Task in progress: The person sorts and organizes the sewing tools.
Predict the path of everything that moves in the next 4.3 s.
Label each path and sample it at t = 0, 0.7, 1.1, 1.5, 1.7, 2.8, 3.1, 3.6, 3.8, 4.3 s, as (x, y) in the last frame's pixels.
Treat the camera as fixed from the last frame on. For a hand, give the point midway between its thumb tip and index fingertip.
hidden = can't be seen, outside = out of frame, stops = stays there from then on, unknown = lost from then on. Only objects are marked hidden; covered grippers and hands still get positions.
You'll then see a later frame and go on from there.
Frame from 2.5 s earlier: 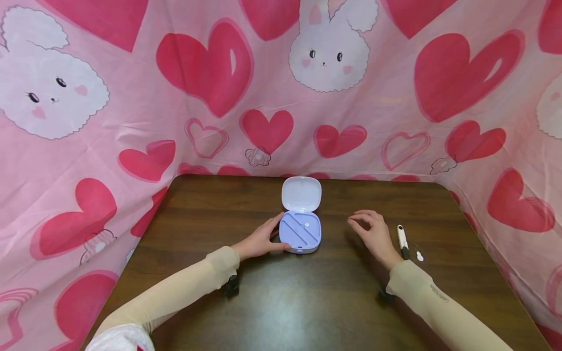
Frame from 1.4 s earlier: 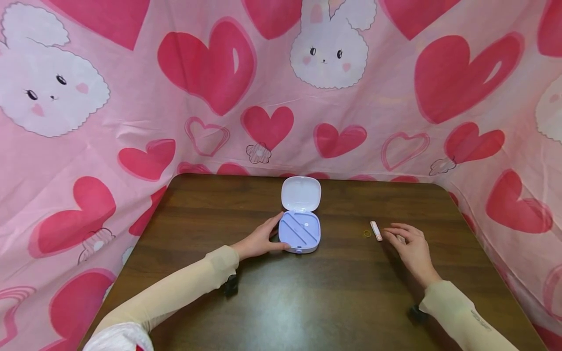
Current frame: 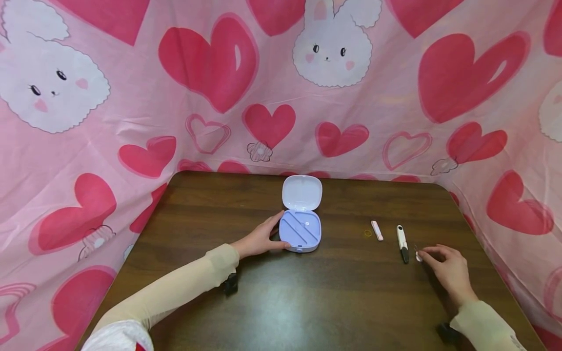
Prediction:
small white needle threader: (419, 256) (418, 254) (418, 253) (419, 253) (419, 253) (407, 243) (398, 240) (385, 235) (379, 233) (364, 229)
right hand: (426, 254) (426, 259) (426, 259) (427, 257) (427, 255) (415, 244) (406, 241) (392, 237) (385, 234) (370, 230)

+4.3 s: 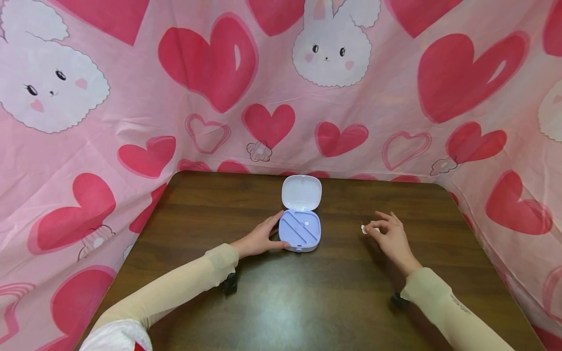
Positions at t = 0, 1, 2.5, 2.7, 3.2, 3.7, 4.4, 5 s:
small white needle threader: (364, 229) (333, 224) (315, 223) stops
right hand: (369, 229) (337, 224) (318, 225) stops

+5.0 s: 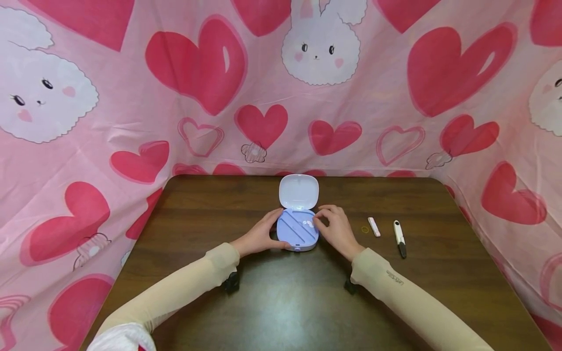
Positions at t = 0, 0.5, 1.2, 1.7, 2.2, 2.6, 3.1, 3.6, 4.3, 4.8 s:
white thread snips with black cap: (400, 239) (400, 239) (400, 239) (400, 239) (399, 239) (382, 233) (379, 236) (374, 231) (361, 224) (350, 222)
right hand: (314, 221) (335, 222) (377, 222) (399, 224) (401, 229) (399, 237) (397, 239) (392, 236) (378, 231) (367, 230)

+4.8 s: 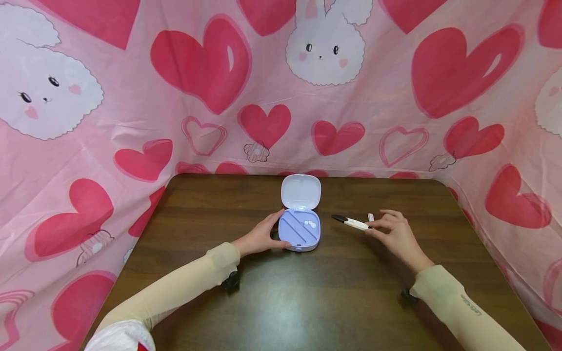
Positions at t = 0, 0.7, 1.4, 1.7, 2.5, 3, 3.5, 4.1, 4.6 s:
white thread snips with black cap: (352, 222) (329, 222) (310, 223) (304, 225) stops
right hand: (369, 231) (345, 230) (322, 232) (316, 234) (310, 239) (310, 238) (310, 240) stops

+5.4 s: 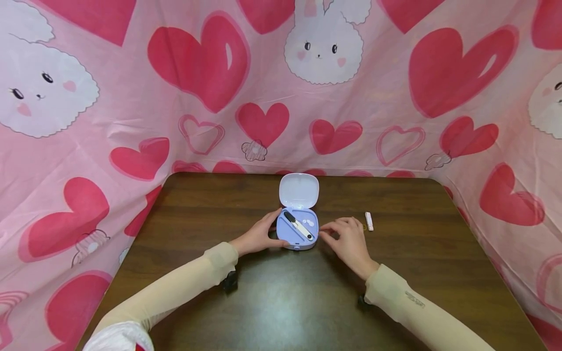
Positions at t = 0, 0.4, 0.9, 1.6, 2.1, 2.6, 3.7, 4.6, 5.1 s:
pale pink needle tube: (370, 221) (370, 221) (370, 221) (369, 221) (369, 221) (369, 219) (362, 214) (341, 217) (331, 218)
right hand: (320, 235) (338, 233) (360, 229) (376, 227) (375, 230) (377, 229) (374, 221) (354, 225) (343, 225)

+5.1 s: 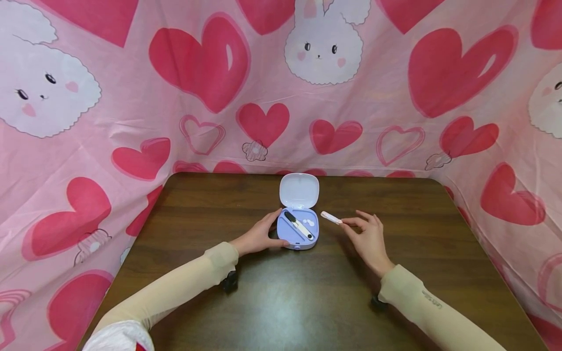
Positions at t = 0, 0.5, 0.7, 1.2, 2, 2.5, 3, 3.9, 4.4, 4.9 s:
pale pink needle tube: (331, 217) (323, 218) (320, 217) (310, 220) (297, 226) (294, 231) (292, 235) stops
right hand: (343, 225) (334, 225) (330, 225) (320, 227) (306, 233) (303, 238) (302, 241) (301, 242) (304, 241) (314, 237)

